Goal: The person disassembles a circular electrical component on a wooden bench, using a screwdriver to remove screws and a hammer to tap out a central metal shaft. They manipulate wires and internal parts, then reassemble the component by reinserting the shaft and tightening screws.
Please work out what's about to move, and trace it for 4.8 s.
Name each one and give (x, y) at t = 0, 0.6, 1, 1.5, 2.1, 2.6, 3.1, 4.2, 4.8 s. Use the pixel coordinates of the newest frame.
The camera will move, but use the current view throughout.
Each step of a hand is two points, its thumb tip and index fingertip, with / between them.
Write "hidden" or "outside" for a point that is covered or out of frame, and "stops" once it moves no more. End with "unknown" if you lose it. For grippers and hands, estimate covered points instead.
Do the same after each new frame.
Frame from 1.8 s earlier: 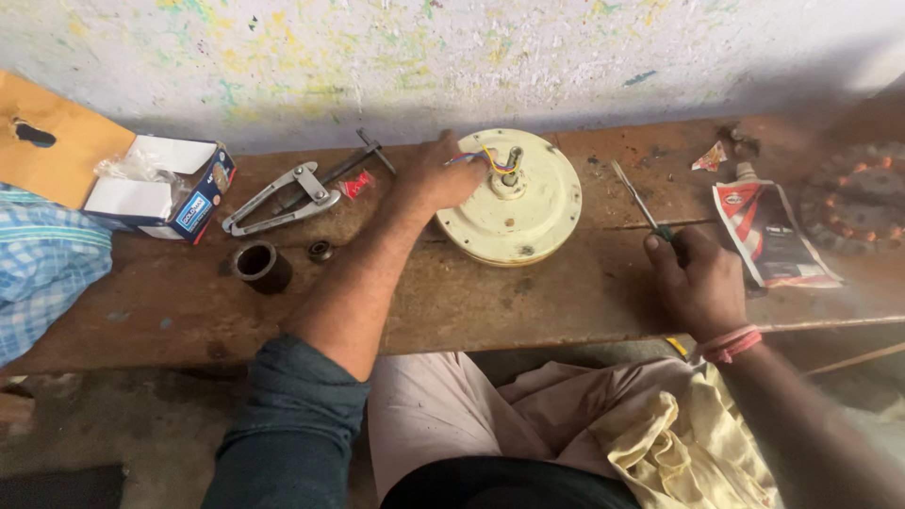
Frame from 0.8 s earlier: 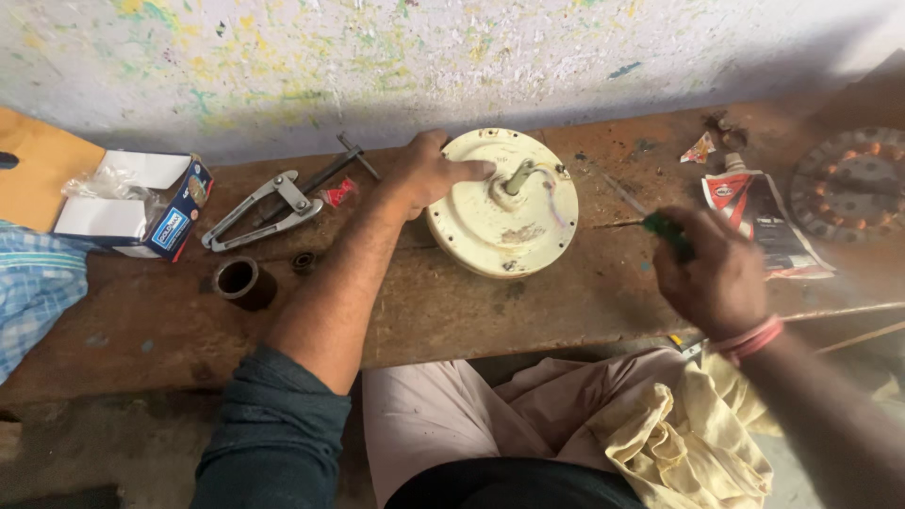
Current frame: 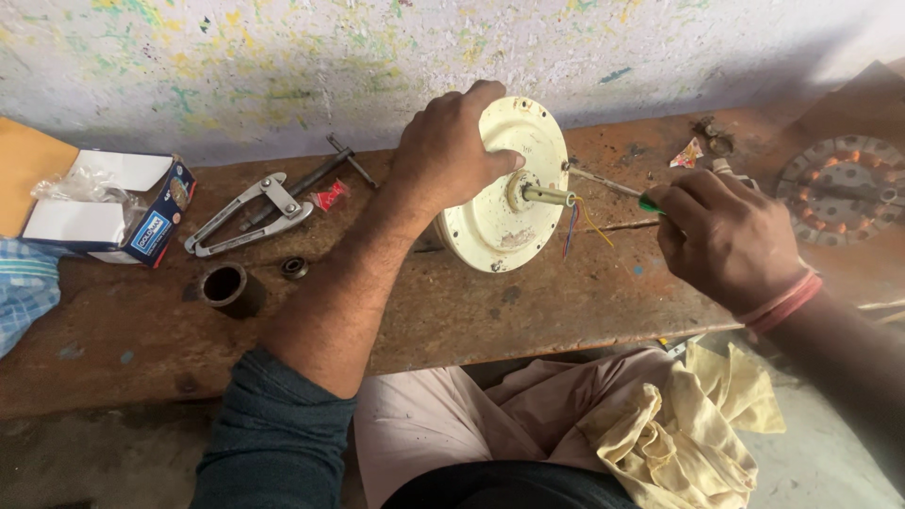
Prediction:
green-handled screwdriver: (645, 199) (648, 168) (650, 172) (645, 173) (640, 166) (645, 165) (642, 175) (651, 170) (650, 160)
right hand: (671, 209)/(661, 201) (652, 191)/(703, 157) (650, 204)/(690, 185) (630, 172)/(666, 196) (672, 171)/(690, 151) (666, 175)/(682, 155) (634, 179)/(663, 210) (670, 183)/(696, 175) (672, 167)/(672, 145)

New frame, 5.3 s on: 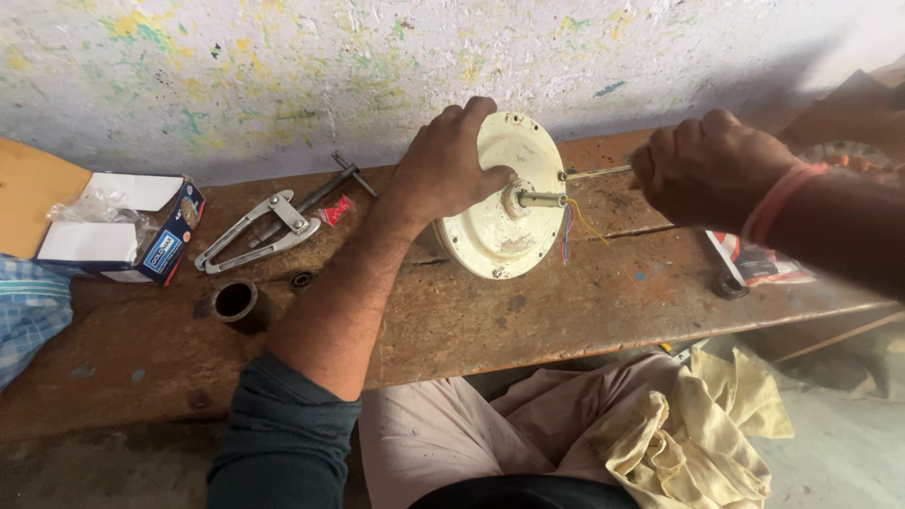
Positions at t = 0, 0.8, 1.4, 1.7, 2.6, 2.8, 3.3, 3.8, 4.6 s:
cream round fan motor with shaft and wires: (502, 197) (499, 199) (495, 203) (516, 230) (525, 237) (521, 236) (541, 252) (497, 224) (521, 254)
green-handled screwdriver: (636, 168) (636, 169) (645, 196) (659, 239) (682, 244) stops
left hand: (511, 181)/(490, 109) (505, 182)/(486, 111) (497, 177)/(472, 124) (492, 197)/(462, 173) (488, 102)/(540, 119) (497, 153)/(524, 144) (603, 178)/(589, 207) (572, 135)/(552, 154) (560, 177)/(553, 178)
right hand: (655, 165)/(679, 152) (634, 187)/(676, 178) (625, 208)/(662, 225) (657, 253)/(662, 236) (586, 226)/(595, 217) (583, 223)/(595, 216) (572, 166)/(573, 159) (575, 367)/(559, 382) (573, 275)/(555, 273)

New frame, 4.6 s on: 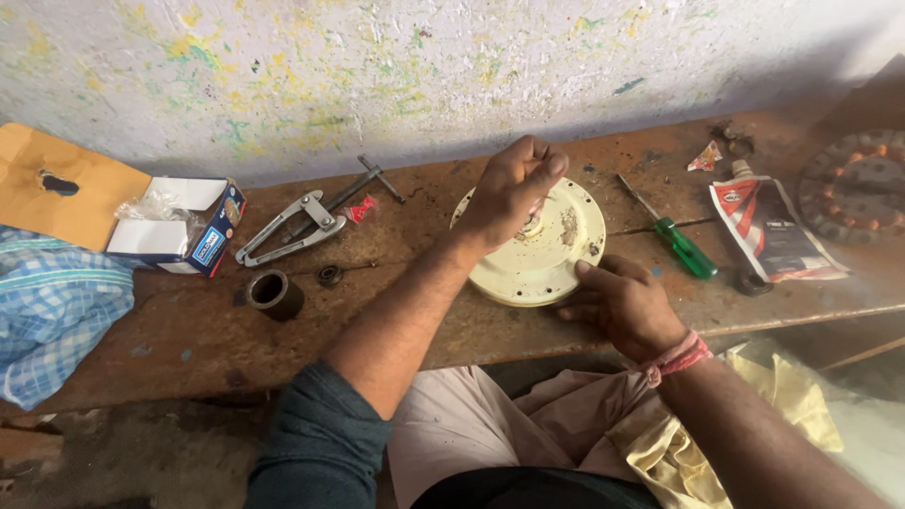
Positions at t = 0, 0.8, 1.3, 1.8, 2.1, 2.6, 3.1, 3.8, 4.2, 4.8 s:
cream round fan motor with shaft and wires: (529, 240) (535, 235) (524, 224) (524, 200) (509, 190) (511, 192) (514, 194) (524, 215) (521, 232) (516, 236)
wooden-handled hammer: hidden hidden hidden hidden hidden (633, 277) (623, 270) (699, 240) (746, 221) (747, 233)
pale yellow cloth: (721, 431) (729, 440) (619, 374) (538, 380) stops
left hand: (562, 166)/(560, 168) (549, 207)/(508, 169) (520, 182)/(506, 167) (505, 172)/(531, 165) (502, 171)/(531, 159) (508, 175)/(537, 162) (507, 178)/(537, 163) (499, 178)/(500, 148) (523, 196)/(503, 152) (558, 154)/(552, 167)
right hand: (579, 261)/(565, 260) (775, 431)/(801, 415) (712, 352)/(708, 349) (771, 378)/(774, 386) (778, 376)/(776, 389) (620, 270)/(615, 277) (606, 260)/(608, 267) (680, 240)/(683, 238) (714, 214)/(732, 204) (599, 237)/(596, 245)

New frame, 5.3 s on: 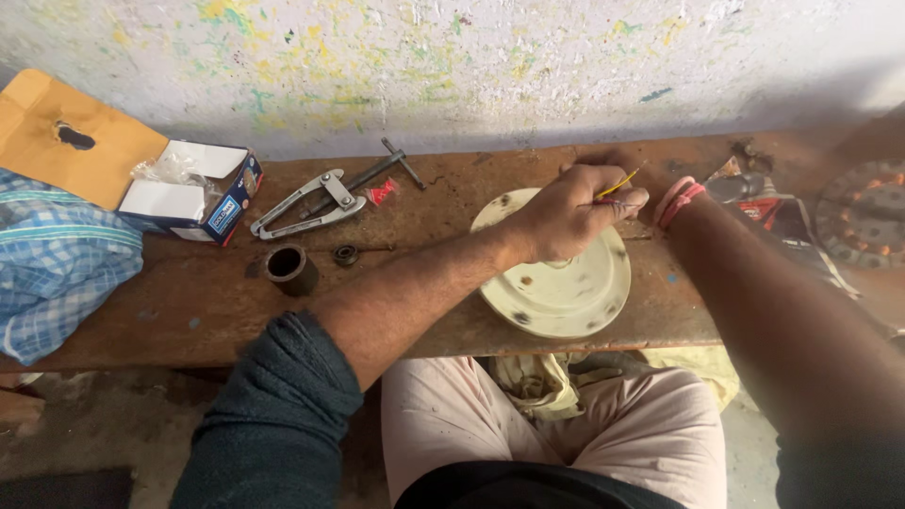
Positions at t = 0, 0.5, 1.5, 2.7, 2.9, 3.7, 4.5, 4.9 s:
cream round fan motor with shaft and wires: (552, 262) (538, 181) (561, 234) (564, 227) (567, 227) (570, 228) (556, 227) (569, 223)
wooden-handled hammer: (778, 238) (778, 238) (778, 238) (778, 238) (778, 238) (778, 238) (776, 244) (784, 185)
left hand: (639, 199)/(622, 216) (631, 106)/(606, 128) (632, 156)/(607, 177) (578, 208)/(586, 178) (578, 195)/(585, 188) (582, 202)/(586, 193) (546, 193)/(526, 180) (556, 192)/(545, 166)
right hand: (598, 163)/(591, 169) (540, 384)/(534, 388) (621, 272)/(615, 265) (622, 265)/(617, 258) (619, 265)/(616, 260) (622, 269)/(619, 259) (736, 225)/(747, 213) (727, 169)/(719, 166)

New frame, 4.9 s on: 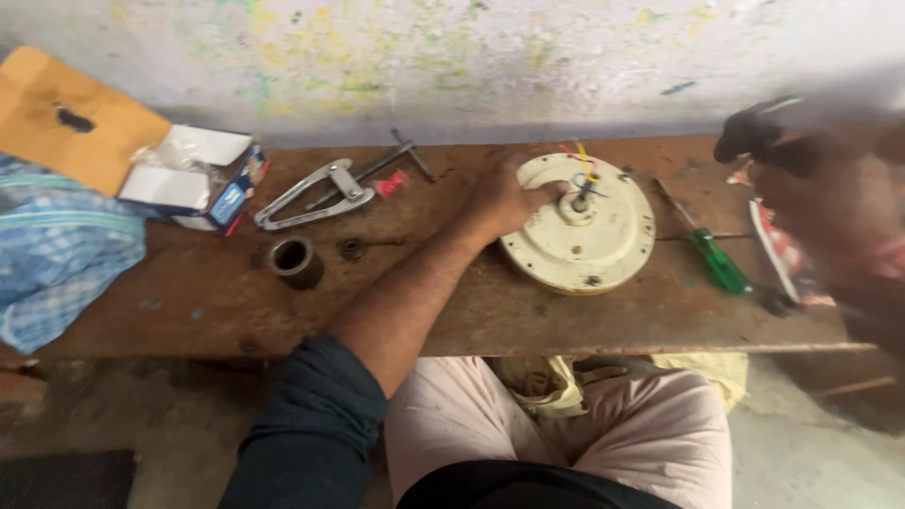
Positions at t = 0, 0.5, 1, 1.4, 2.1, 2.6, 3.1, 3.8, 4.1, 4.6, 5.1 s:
wooden-handled hammer: (813, 191) (681, 195) (684, 190) (702, 196) (704, 185) (711, 202) (699, 204) (803, 302) (792, 313) (732, 290) (714, 291)
left hand: (564, 191)/(552, 164) (552, 192)/(535, 179) (552, 192)/(529, 174) (531, 199)/(484, 192) (556, 199)/(524, 173) (522, 202)/(477, 201) (556, 198)/(537, 179) (595, 176)/(590, 178) (587, 181)/(582, 168) (574, 176)/(583, 160) (584, 168)/(584, 159)
right hand: (744, 172)/(734, 168) (635, 180)/(643, 187) (630, 173)/(638, 176) (648, 182)/(658, 186) (660, 169)/(657, 178) (665, 180)/(675, 188) (662, 185)/(661, 190) (761, 256)/(754, 279) (747, 272)/(733, 288) (734, 250)/(725, 255) (716, 260)/(708, 251)

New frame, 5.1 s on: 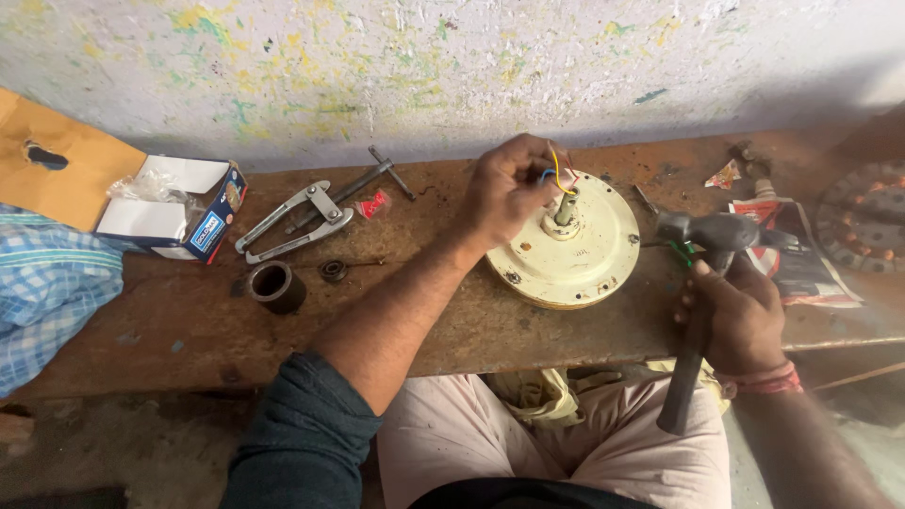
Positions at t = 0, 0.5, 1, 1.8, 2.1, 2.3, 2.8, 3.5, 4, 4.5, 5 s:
wooden-handled hammer: (703, 300) (704, 304) (708, 308) (702, 307) (706, 308) (716, 308) (737, 152) (700, 162) (795, 252) (831, 282) (831, 282)
left hand: (566, 181)/(565, 172) (580, 185)/(579, 179) (588, 185)/(590, 143) (564, 205)/(570, 179) (546, 193)/(547, 201) (516, 188)/(515, 188) (551, 234)/(565, 202) (571, 220)/(567, 203) (531, 168)/(531, 150) (593, 215)/(609, 196) (634, 183)/(621, 199)
right hand: (704, 268)/(696, 258) (699, 268)/(692, 260) (699, 271)/(694, 260) (693, 269)/(689, 261) (697, 270)/(692, 261) (709, 268)/(700, 259) (674, 160)/(688, 147) (650, 166)/(651, 155) (754, 224)/(766, 223) (720, 244)/(735, 244) (640, 213)/(635, 214)

